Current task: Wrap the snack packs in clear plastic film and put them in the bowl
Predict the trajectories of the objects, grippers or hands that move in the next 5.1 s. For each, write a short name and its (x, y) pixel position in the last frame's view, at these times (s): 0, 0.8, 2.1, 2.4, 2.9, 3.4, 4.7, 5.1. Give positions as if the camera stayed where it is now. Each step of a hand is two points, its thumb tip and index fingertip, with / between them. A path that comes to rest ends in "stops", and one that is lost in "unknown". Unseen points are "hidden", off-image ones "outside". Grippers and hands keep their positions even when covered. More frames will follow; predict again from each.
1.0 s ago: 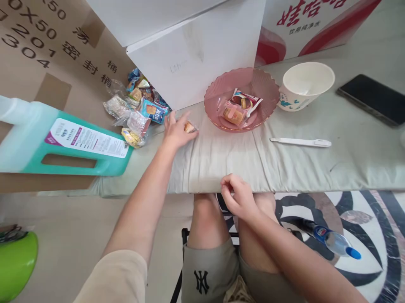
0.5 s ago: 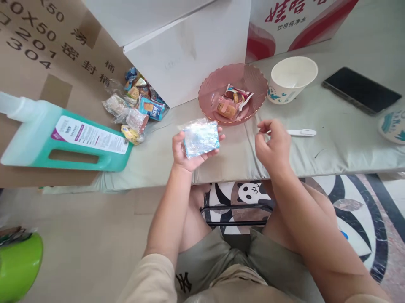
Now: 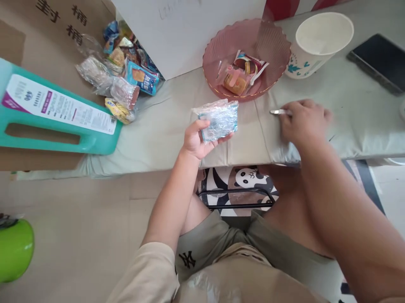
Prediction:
blue snack packet: (218, 122) (231, 118) (215, 122) (225, 126) (230, 126) (232, 128) (232, 122) (231, 124)
clear plastic film: (216, 120) (231, 116) (214, 119) (226, 123) (230, 123) (232, 126) (233, 119) (220, 120)
white utility knife: (283, 112) (253, 119) (256, 124) (260, 121) (279, 112) (270, 107) stops
left hand: (209, 123)/(217, 110) (219, 114)/(232, 114) (197, 112)/(215, 113) (223, 126)/(223, 121) (221, 130)/(215, 115) (231, 136)/(227, 129) (227, 121)/(224, 127) (193, 111)/(188, 118)
right hand: (280, 117)/(278, 113) (252, 128)/(244, 134) (255, 129)/(254, 134) (262, 127)/(258, 119) (277, 117)/(274, 108) (247, 130)/(241, 119) (238, 135)/(235, 119) (241, 133)/(233, 125)

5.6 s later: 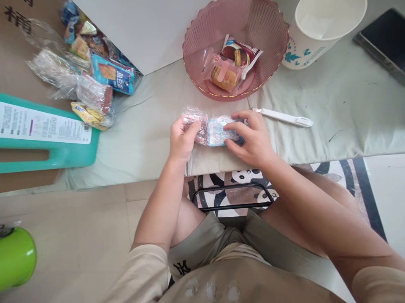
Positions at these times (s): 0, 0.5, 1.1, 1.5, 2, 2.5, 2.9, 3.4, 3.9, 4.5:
blue snack packet: (223, 130) (224, 128) (222, 125) (227, 122) (227, 125) stops
clear plastic film: (210, 128) (210, 125) (224, 122) (228, 120) (229, 123) (230, 125) (232, 124) (224, 125) (226, 141) (224, 142)
left hand: (202, 118)/(198, 121) (192, 116)/(183, 123) (185, 118)/(179, 116) (181, 116)/(174, 112) (193, 119)/(194, 120) (197, 120)/(198, 121) (191, 114)/(190, 118) (190, 141)/(190, 141) (206, 166)/(203, 173) (192, 118)/(196, 118)
right hand: (227, 138)/(223, 132) (244, 128)/(243, 129) (275, 124)/(270, 105) (283, 121)/(279, 103) (273, 103)/(268, 105) (287, 105)/(271, 99) (291, 104)/(275, 101) (262, 130)/(255, 129) unknown

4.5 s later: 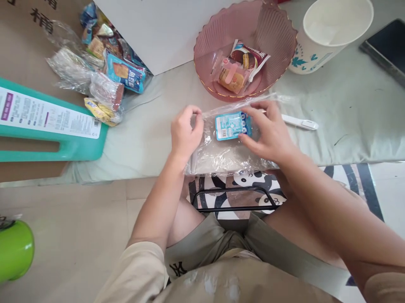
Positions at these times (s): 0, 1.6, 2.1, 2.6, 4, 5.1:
blue snack packet: (233, 125) (257, 126) (266, 55) (302, 49) (253, 66) (253, 66)
clear plastic film: (229, 141) (217, 131) (231, 136) (236, 138) (236, 135) (230, 135)
packaged golden pastry: hidden hidden (237, 76) (229, 82) (231, 70) (232, 82)
left hand: (199, 118)/(203, 118) (185, 112)/(183, 113) (191, 114)/(189, 117) (190, 120)/(191, 119) (196, 111)/(196, 114) (201, 113)/(198, 109)
right hand: (239, 135)/(237, 110) (251, 145)/(251, 116) (254, 69)/(259, 62) (280, 54)/(277, 66) (223, 80)/(227, 62) (263, 129)/(255, 130)

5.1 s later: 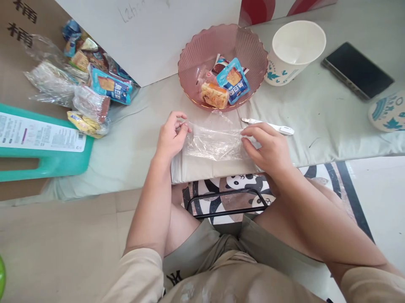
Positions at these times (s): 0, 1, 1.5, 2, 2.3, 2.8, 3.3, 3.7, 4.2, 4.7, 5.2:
clear plastic film: (217, 143) (213, 156) (215, 153) (215, 153) (217, 154) (222, 155) (223, 159) (223, 157) (225, 136) (231, 134) (214, 131)
left hand: (189, 123)/(186, 119) (175, 115)/(172, 113) (172, 115)/(166, 112) (169, 115)/(164, 111) (171, 116)/(165, 113) (178, 119)/(174, 114) (183, 123)/(178, 116) (181, 118)/(174, 113) (152, 109)/(181, 119) (193, 146)/(195, 140) (172, 118)/(172, 123)
right hand: (247, 137)/(240, 138) (242, 146)/(242, 149) (251, 132)/(250, 130) (246, 135)/(251, 135) (261, 120)/(265, 124) (269, 115)/(268, 110) (268, 116)/(264, 119) (266, 111)/(262, 116) (263, 119)/(271, 117) (272, 110)/(277, 114) (245, 139)/(246, 131)

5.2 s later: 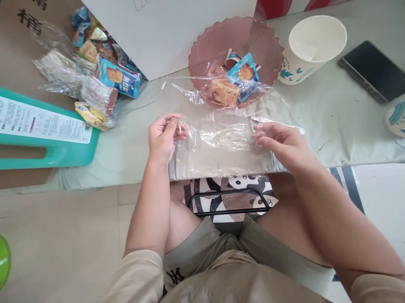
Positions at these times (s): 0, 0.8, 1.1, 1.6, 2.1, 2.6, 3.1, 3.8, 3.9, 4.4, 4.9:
clear plastic film: (221, 128) (227, 132) (229, 141) (225, 145) (225, 147) (225, 170) (221, 134) (230, 145) (229, 148) (230, 156) (224, 140)
left hand: (179, 112)/(179, 118) (177, 128)/(175, 131) (172, 109)/(179, 133) (186, 134)/(179, 123) (190, 137)/(185, 123) (200, 162)/(209, 130) (205, 145)/(217, 123) (215, 135)/(212, 133) (213, 134)/(209, 134) (211, 134)/(210, 145) (212, 141)/(210, 121)

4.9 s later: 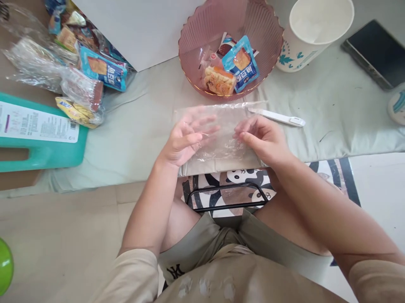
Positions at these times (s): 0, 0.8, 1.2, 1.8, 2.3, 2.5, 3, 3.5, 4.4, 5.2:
clear plastic film: (220, 135) (227, 139) (221, 129) (216, 133) (214, 125) (215, 124) (211, 120) (223, 136) (225, 135) (227, 138)
left hand: (207, 136)/(205, 114) (200, 122)/(204, 132) (208, 134)/(200, 120) (208, 128)/(198, 103) (214, 134)/(221, 125) (217, 133)/(221, 124) (210, 126)/(229, 126) (220, 137)/(227, 130) (219, 139)/(224, 131) (214, 125)/(219, 124)
right hand: (235, 135)/(245, 135) (254, 121)/(248, 134) (237, 141)/(243, 111) (234, 160)/(221, 144) (236, 141)/(224, 120) (233, 145)/(220, 123) (213, 166)/(202, 142) (235, 139)/(244, 125) (233, 139)/(229, 128) (230, 138)/(234, 117)

